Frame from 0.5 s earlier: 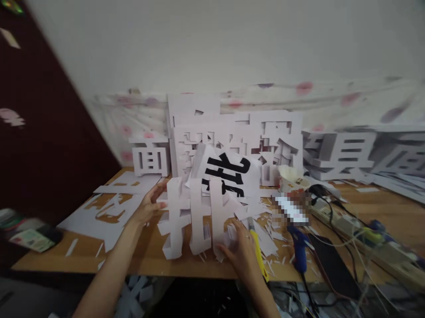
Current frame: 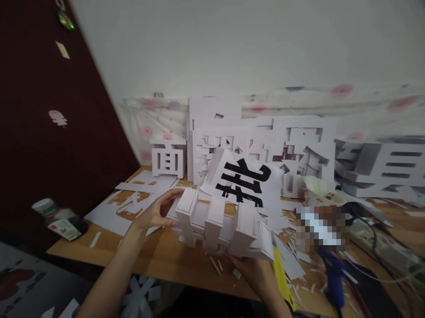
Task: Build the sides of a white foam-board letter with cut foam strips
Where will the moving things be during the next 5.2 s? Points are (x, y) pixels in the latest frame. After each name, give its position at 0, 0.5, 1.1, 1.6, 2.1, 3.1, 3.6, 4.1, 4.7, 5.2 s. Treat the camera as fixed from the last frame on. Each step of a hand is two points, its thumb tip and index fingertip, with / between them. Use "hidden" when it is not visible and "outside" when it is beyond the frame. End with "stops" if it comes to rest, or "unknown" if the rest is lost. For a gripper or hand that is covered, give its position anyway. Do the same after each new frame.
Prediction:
white 3D foam-board letter: (216, 228) (204, 210) (208, 203) (207, 206) (207, 206) (214, 195) (207, 197) (213, 195) (208, 210) (208, 211)
left hand: (178, 224)/(184, 192) (198, 178)/(196, 186) (213, 173)/(201, 179) (213, 185)/(208, 179) (212, 183)/(207, 179) unknown
right hand: (228, 249)/(231, 242) (212, 227)/(218, 228) (222, 228)/(230, 222) (223, 231)/(228, 222) (234, 227)/(237, 219) (245, 212)/(239, 215) (242, 216)/(235, 216) (236, 231)/(235, 226) (239, 256)/(248, 241) (237, 257)/(248, 241)

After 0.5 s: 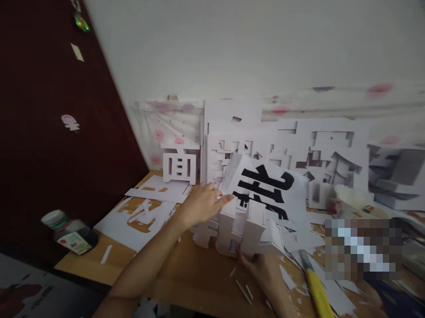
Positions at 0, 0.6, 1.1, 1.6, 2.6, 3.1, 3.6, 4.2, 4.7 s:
white 3D foam-board letter: (231, 228) (233, 218) (231, 222) (232, 221) (235, 208) (232, 211) (240, 210) (235, 228) (236, 229)
left hand: (228, 193)/(222, 201) (240, 185)/(226, 191) (242, 199)/(232, 191) (241, 197)/(231, 191) unknown
right hand: (239, 247)/(243, 247) (248, 247)/(257, 241) (250, 251)/(255, 240) (265, 248)/(265, 237) (277, 231)/(267, 232) (276, 237)/(264, 235) (273, 256)/(267, 248) (279, 290)/(285, 267) (279, 291)/(285, 267)

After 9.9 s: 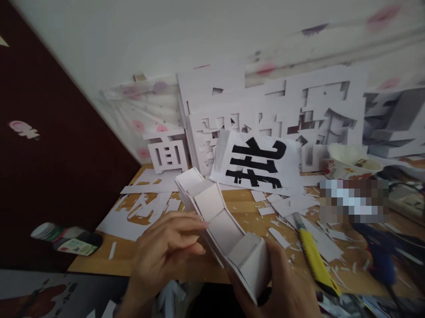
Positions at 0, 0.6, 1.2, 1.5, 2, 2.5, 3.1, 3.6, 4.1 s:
white 3D foam-board letter: (216, 228) (225, 232) (225, 222) (228, 225) (234, 223) (229, 218) (227, 217) (223, 219) (222, 218)
left hand: (194, 241)/(192, 247) (208, 193)/(191, 201) (188, 205)/(185, 204) (209, 194)/(205, 203) (223, 174)/(218, 190) (200, 197)/(203, 202) (220, 198)/(214, 200) (208, 192)/(205, 199) (207, 197)/(209, 196)

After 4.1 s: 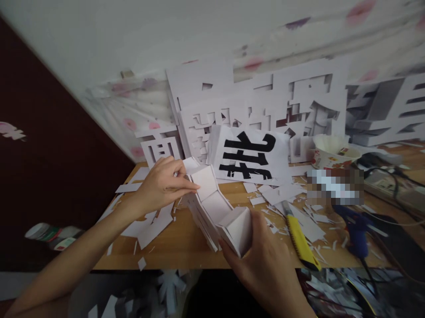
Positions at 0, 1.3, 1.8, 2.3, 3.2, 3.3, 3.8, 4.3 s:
white 3D foam-board letter: (211, 206) (210, 201) (207, 204) (206, 205) (221, 198) (222, 198) (244, 174) (249, 175)
right hand: (224, 233)/(242, 220) (225, 225)/(244, 210) (225, 231)/(242, 218) (228, 239)/(242, 221) (244, 231)/(261, 213) (251, 225)/(267, 208) (287, 207)/(284, 199) (296, 217)/(290, 211)

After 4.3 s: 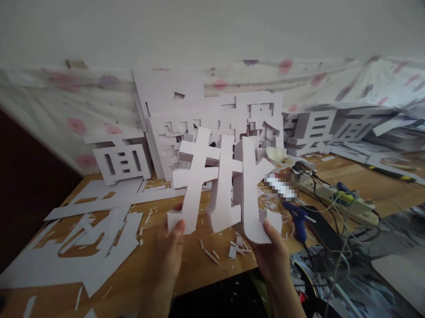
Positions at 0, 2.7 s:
white 3D foam-board letter: (224, 184) (188, 218)
left hand: (182, 217)/(181, 205) (158, 210)/(157, 211)

